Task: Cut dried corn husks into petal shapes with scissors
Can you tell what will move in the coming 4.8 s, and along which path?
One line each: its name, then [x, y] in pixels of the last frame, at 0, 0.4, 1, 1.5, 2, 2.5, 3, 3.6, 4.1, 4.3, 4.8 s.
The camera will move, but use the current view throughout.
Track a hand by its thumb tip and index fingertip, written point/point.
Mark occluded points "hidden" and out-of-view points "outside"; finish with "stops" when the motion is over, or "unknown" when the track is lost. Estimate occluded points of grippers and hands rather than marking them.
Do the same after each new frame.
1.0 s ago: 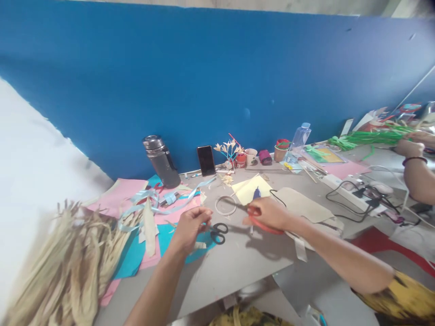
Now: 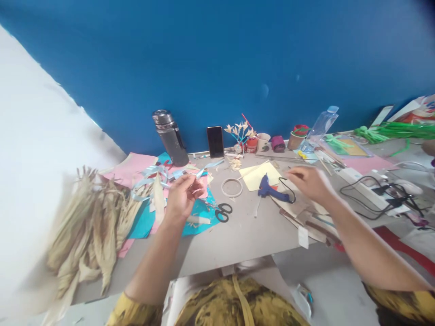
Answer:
red-handled scissors: [294, 192] [311, 185] stops
coil of thin wire: [232, 187] [232, 187] [232, 187] [232, 187] [232, 187] [223, 192] [209, 185] [201, 181] stops
short piece of thin wire: hidden [209, 190] [236, 183] [226, 194] [226, 195] [228, 189] [225, 194] [229, 193] hidden hidden hidden
left hand: [197, 176]/[194, 179] [198, 172]/[197, 174] [162, 189]/[158, 199] [215, 204]/[220, 202] [208, 213]/[211, 218] [215, 200]/[220, 202] [206, 193]/[209, 197] [202, 186]/[204, 189] [204, 188]/[206, 192] [203, 187]/[204, 192] [203, 184]/[206, 187]

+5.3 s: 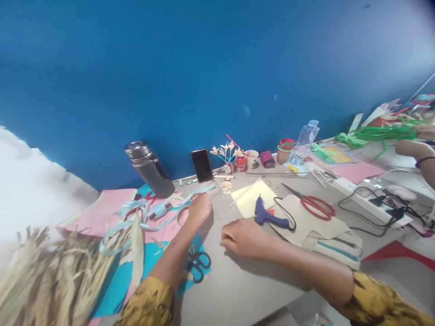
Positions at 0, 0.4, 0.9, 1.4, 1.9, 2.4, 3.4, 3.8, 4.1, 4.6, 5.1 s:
left hand: [207, 202]/[208, 202] [206, 200]/[208, 199] [203, 207]/[204, 214] [221, 191]/[224, 189] [221, 191]/[224, 192] [223, 192]/[224, 194] [162, 198]/[164, 202] [152, 246]/[160, 245] [164, 237]/[167, 237] [155, 236]/[158, 239] [118, 273]/[124, 275]
right hand: [222, 242]/[226, 244] [220, 245]/[226, 240] [224, 238]/[225, 234] [222, 238]/[225, 235] [222, 238]/[225, 235] [222, 238]/[225, 234] [224, 240]/[226, 238] stops

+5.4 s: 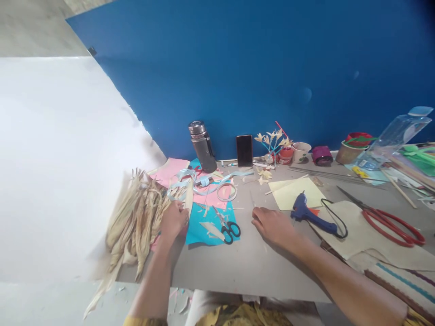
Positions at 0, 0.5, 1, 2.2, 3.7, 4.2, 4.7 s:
single dried corn husk: [188, 199] [191, 198] [187, 200] [244, 216] [245, 215] [234, 214] [168, 201]
narrow corn husk strip: hidden hidden hidden hidden hidden [258, 224] [270, 220]
left hand: [186, 209]/[184, 205] [189, 208]/[187, 211] [187, 206]/[186, 203] [254, 222]/[251, 227] [249, 223]/[252, 225] [233, 220]/[233, 230] [175, 199]/[171, 197]
right hand: [255, 220]/[256, 219] [255, 220]/[257, 219] [255, 220]/[256, 220] [255, 223]/[253, 225] [259, 216]/[260, 218] [259, 207]/[264, 210] [257, 206]/[258, 211]

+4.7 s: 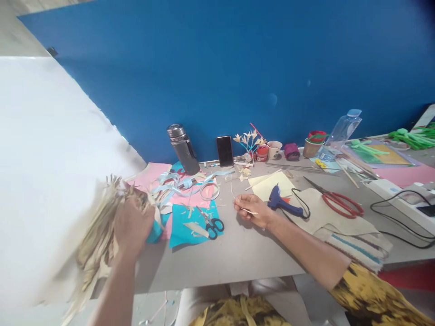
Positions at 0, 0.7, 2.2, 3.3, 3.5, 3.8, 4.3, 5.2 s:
short piece of thin wire: [232, 193] [230, 203] [231, 208] [235, 209] [235, 209] [231, 209] [234, 210] [222, 202]
single dried corn husk: [148, 205] [155, 213] stops
narrow corn husk strip: [247, 211] [246, 218] [232, 211] [242, 206] [242, 206] [226, 222] [229, 226] [228, 222]
left hand: [155, 202]/[150, 201] [234, 199]/[232, 203] [231, 208]/[231, 214] [225, 204]/[229, 208] [227, 212]/[230, 215] [232, 211]/[231, 216] [234, 216]/[231, 219] [222, 198]/[222, 200]
right hand: [235, 200]/[237, 205] [232, 211]/[230, 214] [232, 209]/[235, 211] [243, 192]/[243, 193] [244, 197]/[238, 196] [240, 206]/[230, 199] [241, 206]/[237, 208] [229, 210]/[223, 201]

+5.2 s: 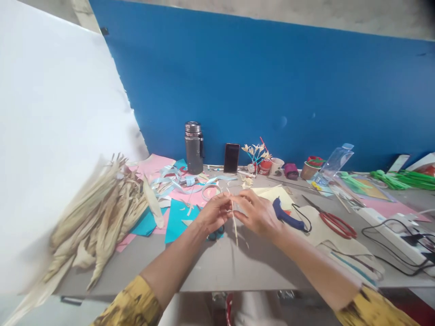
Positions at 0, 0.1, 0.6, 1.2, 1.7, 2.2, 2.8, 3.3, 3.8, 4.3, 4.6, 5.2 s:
short piece of thin wire: [230, 201] [230, 200] [239, 206] [238, 206] [240, 206] [238, 209] [237, 205] [242, 211] [240, 207] [241, 211] stops
narrow corn husk strip: [235, 223] [232, 210] [243, 202] [242, 201] [243, 201] [243, 203] [240, 199] [241, 208] [233, 224] [240, 209] [237, 221] [237, 218]
left hand: [233, 197]/[230, 199] [232, 195]/[230, 199] [240, 203]/[243, 211] [243, 209]/[241, 214] [244, 211]/[244, 218] [246, 218]/[236, 218] [243, 208]/[241, 214] [245, 212]/[245, 215] [245, 209]/[244, 215] [244, 209]/[241, 215] [246, 214]/[240, 219] [247, 205]/[242, 217]
right hand: [236, 211]/[231, 200] [236, 204]/[229, 200] [241, 197]/[243, 203] [241, 199]/[242, 204] [241, 200]/[243, 204] [240, 202]/[246, 207] [237, 204]/[241, 208] [241, 199]/[242, 204] [238, 204]/[245, 208] [241, 197]/[241, 203] [240, 200]/[246, 205] [241, 200]/[236, 203]

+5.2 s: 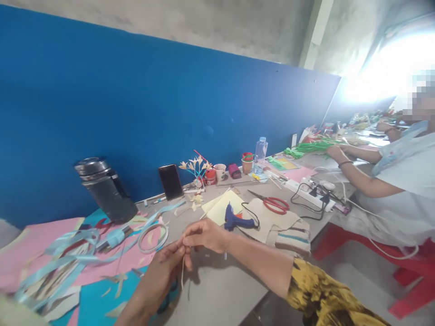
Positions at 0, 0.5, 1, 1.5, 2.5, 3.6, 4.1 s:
short piece of thin wire: [186, 255] [186, 243] [191, 242] [187, 233] [191, 240] [187, 248] [191, 239]
narrow corn husk strip: [183, 269] [189, 260] [186, 260] [187, 240] [191, 247] [186, 256] [188, 254]
left hand: [192, 244]/[191, 261] [191, 252]/[187, 262] [190, 246]/[191, 256] [191, 246]/[191, 256] [193, 251]/[182, 265] [189, 245]/[191, 252] [191, 248]/[189, 257]
right hand: [182, 243]/[181, 245] [180, 249]/[189, 243] [182, 235]/[192, 232] [183, 231]/[186, 232] [181, 236]/[192, 236] [181, 239]/[192, 243] [187, 229]/[190, 233]

